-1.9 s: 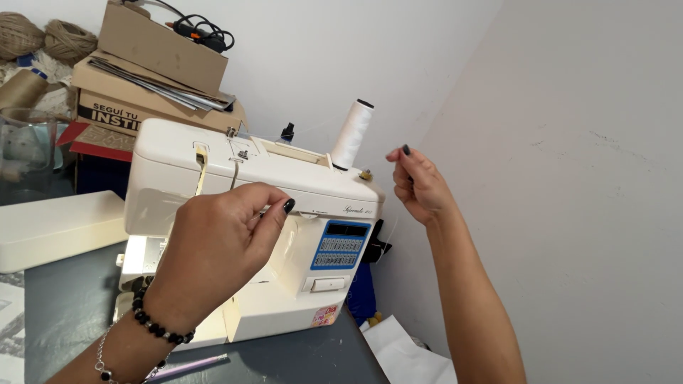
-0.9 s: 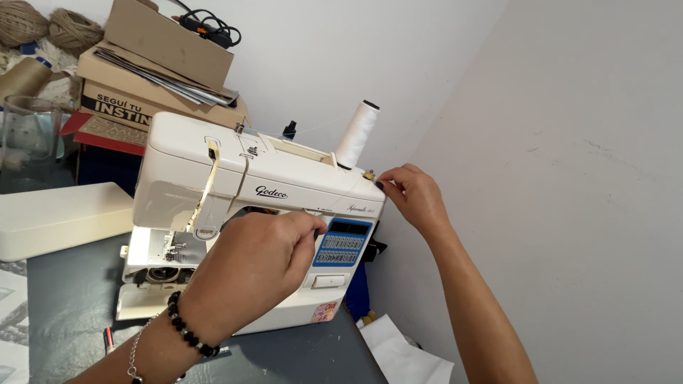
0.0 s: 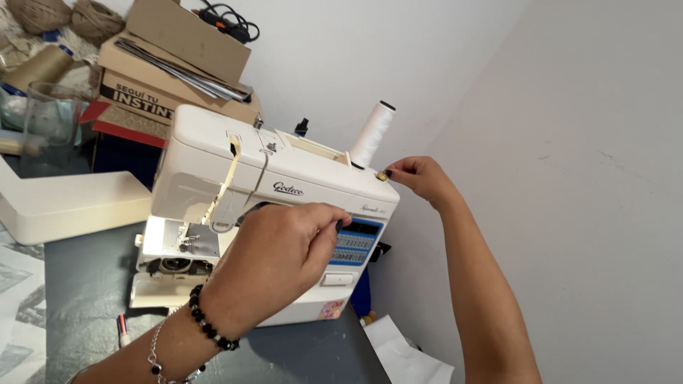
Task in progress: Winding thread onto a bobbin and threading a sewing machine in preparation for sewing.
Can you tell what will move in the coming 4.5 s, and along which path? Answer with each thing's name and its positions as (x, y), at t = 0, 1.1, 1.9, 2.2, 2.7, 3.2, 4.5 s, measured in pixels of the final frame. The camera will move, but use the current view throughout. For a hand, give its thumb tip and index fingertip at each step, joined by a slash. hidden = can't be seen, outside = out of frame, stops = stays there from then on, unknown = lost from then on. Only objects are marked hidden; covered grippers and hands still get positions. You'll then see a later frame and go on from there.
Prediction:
strand of white thread: (365, 197) (365, 192) (330, 157) (311, 157) (341, 174) (339, 181) (353, 192)
left hand: (330, 227)/(348, 222) (331, 215)/(347, 214) (242, 139)/(277, 139) (210, 161)/(242, 133) (276, 183)/(292, 187) (279, 188)/(281, 200) (307, 210)/(317, 224)
right hand: (385, 171)/(385, 177) (386, 173)/(386, 178) (400, 171)/(395, 142) (375, 273)/(354, 288) (396, 164)/(396, 167) (391, 171)/(390, 176) (393, 173)/(388, 176)

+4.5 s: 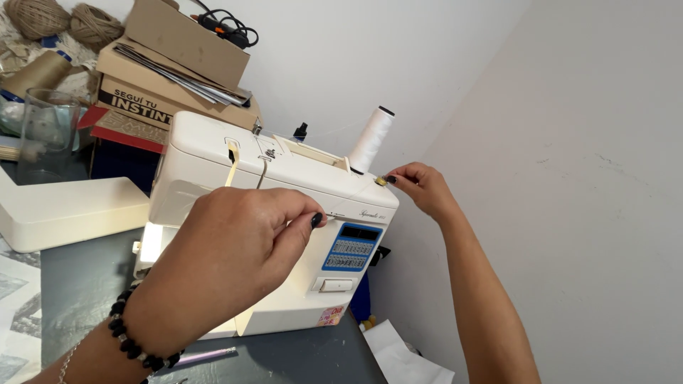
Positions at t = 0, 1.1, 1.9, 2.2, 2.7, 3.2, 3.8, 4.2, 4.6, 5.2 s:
strand of white thread: (352, 198) (348, 196) (353, 198) (356, 199) (367, 204) (367, 211) stops
left hand: (306, 220)/(316, 233) (300, 209)/(293, 233) (306, 219)/(318, 224) (311, 225)/(324, 230) (312, 239)/(321, 233) (316, 252)/(320, 260) (318, 257)/(323, 268) (323, 255)/(326, 263) (326, 253)/(330, 255) (323, 244)/(332, 242)
right hand: (392, 178)/(387, 182) (382, 172)/(376, 179) (392, 176)/(381, 165) (381, 174)/(380, 177) (401, 173)/(380, 177) (407, 173)/(382, 180) (411, 174)/(382, 176) stops

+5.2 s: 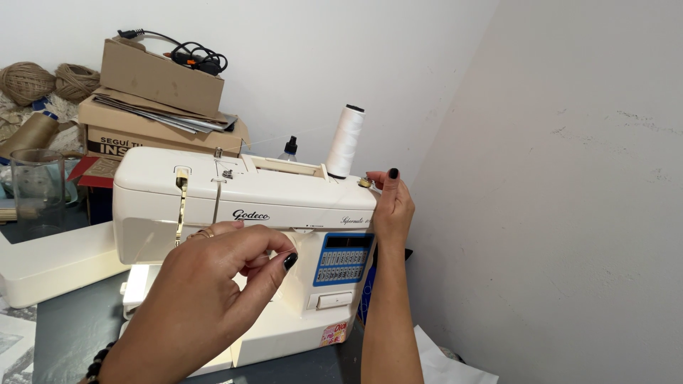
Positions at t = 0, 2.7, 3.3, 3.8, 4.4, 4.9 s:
strand of white thread: (329, 219) hidden hidden (413, 287) (404, 286) (373, 241)
right hand: (395, 173)/(368, 178) (405, 177)/(372, 174) (400, 178)/(376, 177) (396, 177)/(378, 182) (391, 176)/(382, 173) (392, 176)/(375, 179)

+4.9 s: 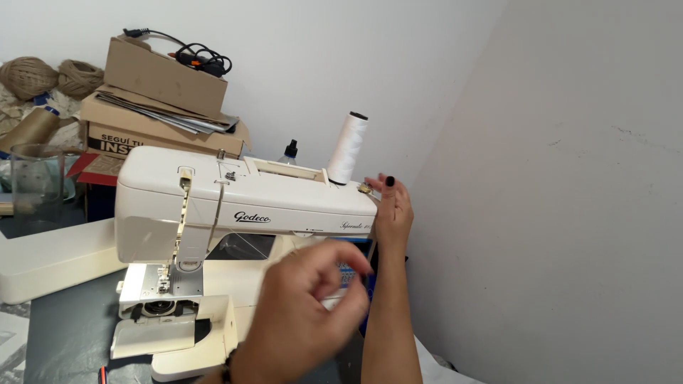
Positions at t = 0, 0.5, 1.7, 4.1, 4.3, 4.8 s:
small metal bobbin with yellow thread: (365, 189) (365, 189) (393, 158) outside outside outside
strand of white thread: (371, 240) (350, 211) hidden outside outside outside
left hand: (356, 285)/(369, 277) (330, 235)/(334, 251) (294, 204)/(291, 215) outside outside outside
right hand: (391, 180)/(374, 183) (395, 181)/(374, 179) (394, 161)/(389, 160) outside outside outside

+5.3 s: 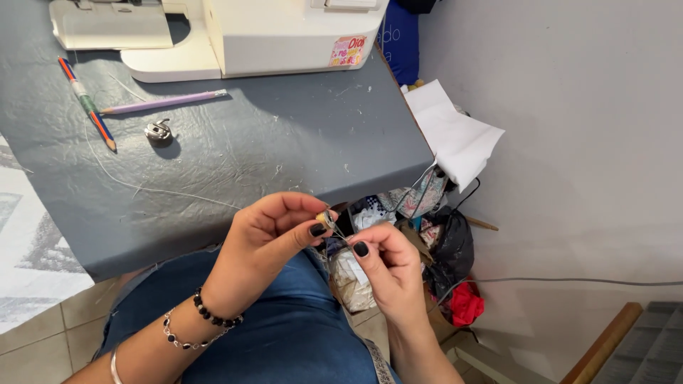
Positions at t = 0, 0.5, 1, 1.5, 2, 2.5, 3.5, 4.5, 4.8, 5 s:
small metal bobbin with yellow thread: (324, 220) (331, 237) (336, 244) (338, 254) (341, 266) (340, 254) (347, 250) (347, 244) (345, 243) (343, 238)
strand of white thread: (187, 194) (189, 194) (191, 194) (193, 195) (190, 194) (197, 196) stops
left hand: (320, 227)/(324, 210) (325, 247)/(333, 225) (333, 258)/(332, 243) (332, 256)/(351, 244) (333, 274)/(347, 250) (335, 264)/(339, 245) (341, 261)/(349, 243) (332, 251)/(345, 238) (332, 253)/(343, 237) (329, 248)/(336, 233)
right hand: (358, 245)/(351, 242) (364, 235)/(361, 235) (345, 256)/(347, 254) (356, 252)/(356, 249) (357, 254)/(353, 249) (343, 271)/(343, 270) (355, 244)/(351, 243) (366, 248)/(359, 241) (361, 228)/(357, 222) (343, 247)/(343, 245)

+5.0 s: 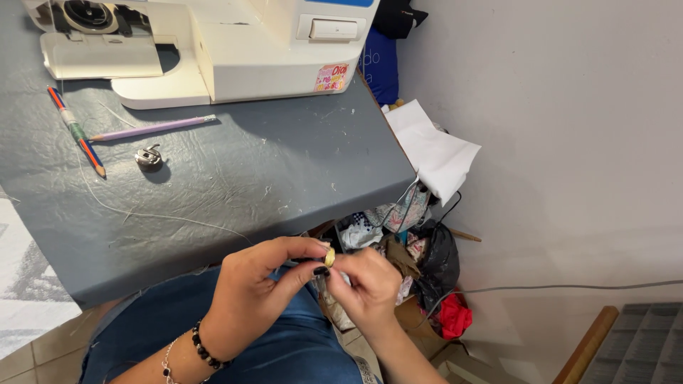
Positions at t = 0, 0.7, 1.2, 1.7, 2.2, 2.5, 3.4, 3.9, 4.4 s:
strand of white thread: (187, 220) (191, 221) (199, 209) (205, 199) (208, 192) (236, 183) (291, 172) (274, 171) (241, 186)
left hand: (317, 267)/(323, 253) (322, 268)/(294, 259) (323, 272)/(292, 264) (316, 262)/(288, 254) (318, 263)/(289, 262) (312, 256)/(285, 252) (315, 260)/(289, 250) (320, 263)/(285, 261) (311, 270)/(301, 267)
right hand: (331, 266)/(330, 264) (333, 255)/(331, 254) (342, 251)/(337, 244) (333, 279)/(327, 269) (328, 256)/(327, 251) (331, 271)/(327, 260) (339, 262)/(333, 255) (333, 253)/(328, 247) (347, 266)/(337, 260)

